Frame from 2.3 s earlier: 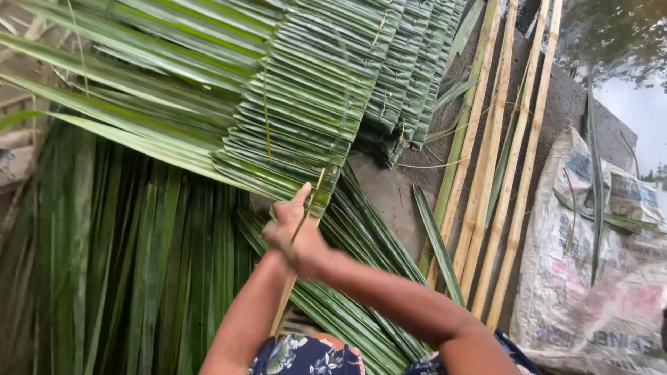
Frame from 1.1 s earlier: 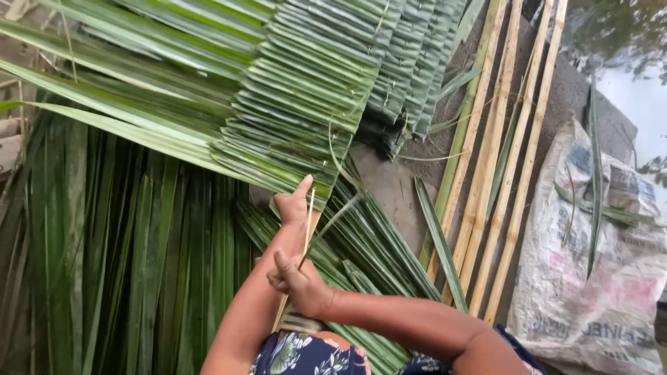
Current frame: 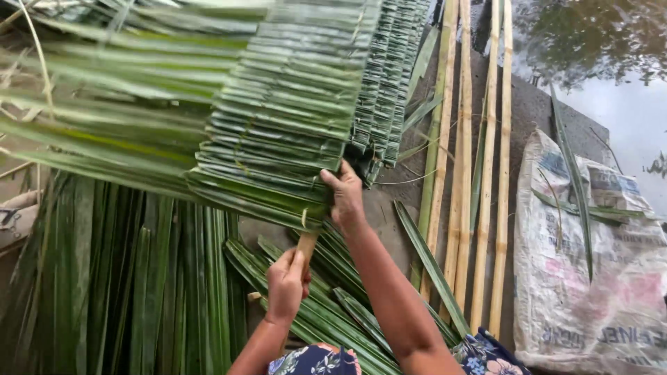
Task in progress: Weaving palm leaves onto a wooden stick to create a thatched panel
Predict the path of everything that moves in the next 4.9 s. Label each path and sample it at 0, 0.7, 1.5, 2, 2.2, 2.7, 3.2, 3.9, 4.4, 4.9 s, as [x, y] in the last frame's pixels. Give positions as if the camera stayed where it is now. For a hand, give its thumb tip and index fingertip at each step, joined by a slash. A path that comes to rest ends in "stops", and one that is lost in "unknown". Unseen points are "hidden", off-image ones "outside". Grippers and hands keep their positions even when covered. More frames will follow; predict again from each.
palm thatch panel on a wooden stick: [287, 104] [285, 132] [282, 141] stops
bunch of long green palm leaves: hidden hidden [186, 309] [180, 318] [175, 341] [190, 244] [305, 255] [314, 262] [308, 251] [308, 250]
left hand: [301, 254]/[312, 253] [311, 240]/[314, 238] [222, 272]/[191, 263] [177, 316]/[172, 311] [171, 366]/[167, 356] [187, 329]/[174, 300] [278, 315]/[279, 286] [296, 247]/[288, 246] [308, 245]/[304, 248] [309, 250]/[305, 249]
right hand: [321, 173]/[326, 156] [351, 241]/[359, 239] [252, 331]/[254, 321] [243, 318]/[240, 312] [217, 295]/[226, 285] [185, 244]/[185, 241] [300, 257]/[298, 259] [323, 244]/[320, 240] [307, 242]/[310, 233] [307, 242]/[309, 237]

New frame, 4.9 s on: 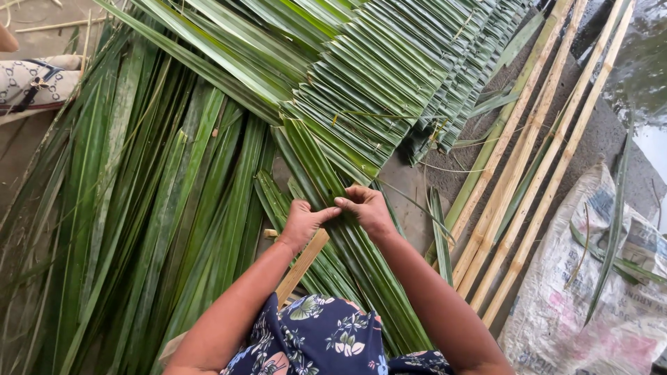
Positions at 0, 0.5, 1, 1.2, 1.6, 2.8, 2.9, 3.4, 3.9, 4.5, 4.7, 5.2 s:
palm thatch panel on a wooden stick: [371, 78] [371, 78] [371, 78] [371, 78] [371, 78] [371, 78] [371, 78] [371, 78] [371, 78] [376, 90] [379, 91] [373, 92]
bunch of long green palm leaves: [339, 208] [337, 210] [342, 215] [347, 208] [346, 204] [351, 203] [353, 203] [352, 203] [344, 200] [327, 183] [324, 181] [298, 164]
left hand: [342, 209]/[337, 207] [347, 212]/[342, 205] [328, 196]/[313, 205] [329, 190]/[317, 198] [327, 188]/[318, 188] [351, 188]/[338, 184] [351, 188]/[338, 184] [351, 187]/[338, 185] [349, 189]/[337, 188] [346, 181]/[325, 202] [327, 179]/[338, 182] [277, 142]/[239, 119]
right hand: [338, 201]/[341, 196] [337, 205]/[341, 199] [357, 230]/[362, 224] [364, 215]/[369, 211] [365, 213]/[368, 207] [357, 209]/[363, 204] [362, 210]/[375, 197] [359, 215]/[368, 210] [347, 196]/[356, 204] [343, 189]/[345, 189] stops

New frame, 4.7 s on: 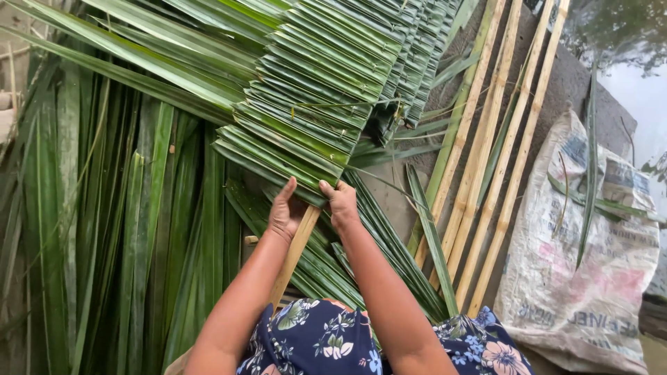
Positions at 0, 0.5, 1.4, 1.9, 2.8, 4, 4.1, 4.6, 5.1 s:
bunch of long green palm leaves: [297, 177] [267, 164] [262, 167] [260, 168] [259, 171] [263, 170] stops
left hand: [298, 175]/[311, 175] [238, 146]/[192, 129] [327, 178]/[310, 186] [323, 179]/[311, 184] [322, 179]/[308, 186] [324, 179]/[311, 189] [326, 180]/[314, 187] [328, 177]/[317, 188] [324, 186]/[312, 190]
right hand: [321, 178]/[323, 178] [321, 182]/[322, 182] [321, 181]/[323, 180] [337, 180]/[336, 183] [326, 167]/[322, 174] [332, 196]/[332, 196] [336, 192]/[335, 192] [339, 188]/[338, 188] [322, 210]/[329, 204]

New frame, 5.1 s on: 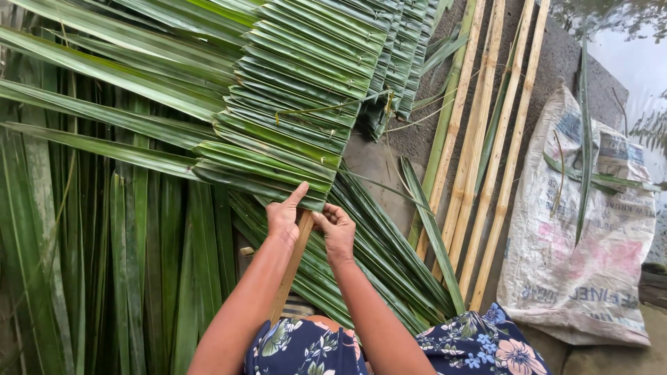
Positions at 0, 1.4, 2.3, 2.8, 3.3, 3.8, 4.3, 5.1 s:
left hand: [312, 187]/[299, 191] [315, 183]/[303, 183] [314, 186]/[303, 184] [315, 188]/[303, 186] [314, 190]/[302, 186] [313, 186]/[302, 186] [298, 174]/[293, 189] [304, 164]/[294, 176]
right hand: [312, 212]/[319, 204] [333, 191]/[332, 189] [327, 192]/[335, 189] [325, 189]/[328, 190] [328, 186]/[329, 190] [327, 188]/[330, 193] [306, 177]/[310, 172] [303, 172]/[311, 170]

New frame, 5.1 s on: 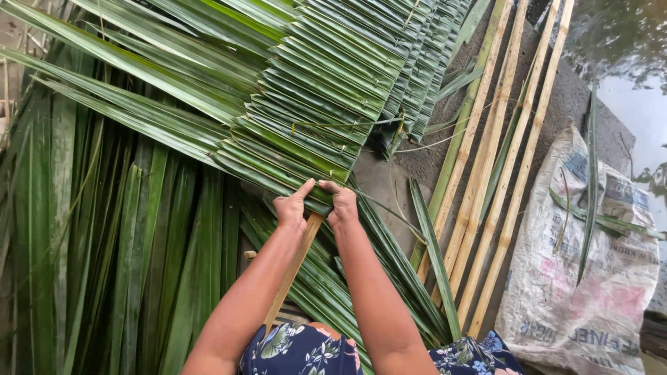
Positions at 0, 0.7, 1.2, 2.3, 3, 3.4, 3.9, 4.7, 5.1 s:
thin binding strip: [341, 125] [341, 125] [341, 125] [343, 132] [359, 198] [363, 207] [357, 217] [372, 208] [369, 178]
bunch of long green palm leaves: [257, 171] [258, 165] [255, 166] [256, 169] [255, 168] [256, 168] [257, 168] [251, 163] [246, 159]
right hand: [315, 181]/[322, 181] [348, 186]/[342, 185] [320, 181]/[324, 180] [288, 129]/[293, 126] [331, 184]/[333, 182] [327, 181]/[329, 184] [326, 185]/[327, 187] [344, 188]/[343, 182] [314, 187]/[318, 184]

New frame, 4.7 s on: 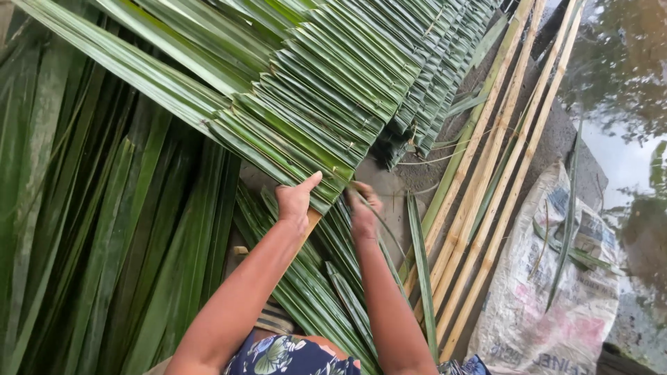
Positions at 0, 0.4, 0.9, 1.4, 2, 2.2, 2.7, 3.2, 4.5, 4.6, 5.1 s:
palm thatch panel on a wooden stick: [333, 85] [333, 84] [327, 84] [326, 86] [325, 89] [326, 87] [326, 85] [339, 71] [334, 76] [336, 75] [340, 76]
thin binding strip: [375, 214] [373, 184] [361, 212] [361, 217] [357, 239] [357, 238] [360, 250] [360, 206] [324, 173] [328, 135] [332, 134]
left hand: [324, 174]/[302, 175] [319, 173]/[300, 174] [320, 168]/[301, 174] [318, 171]/[302, 172] [317, 172]/[301, 174] [321, 169]/[305, 172] [316, 167]/[299, 175] [313, 172]/[295, 190] [301, 158]/[283, 172] [303, 159]/[283, 171] [306, 152]/[296, 163]
right hand: [346, 190]/[346, 184] [316, 185]/[320, 182] [324, 184]/[323, 190] [321, 186]/[330, 196] [318, 182]/[326, 192] [318, 183]/[328, 196] [338, 196]/[339, 203] [322, 199]/[313, 200] [287, 110]/[291, 105] [290, 124]/[290, 117] [289, 144]/[293, 142]

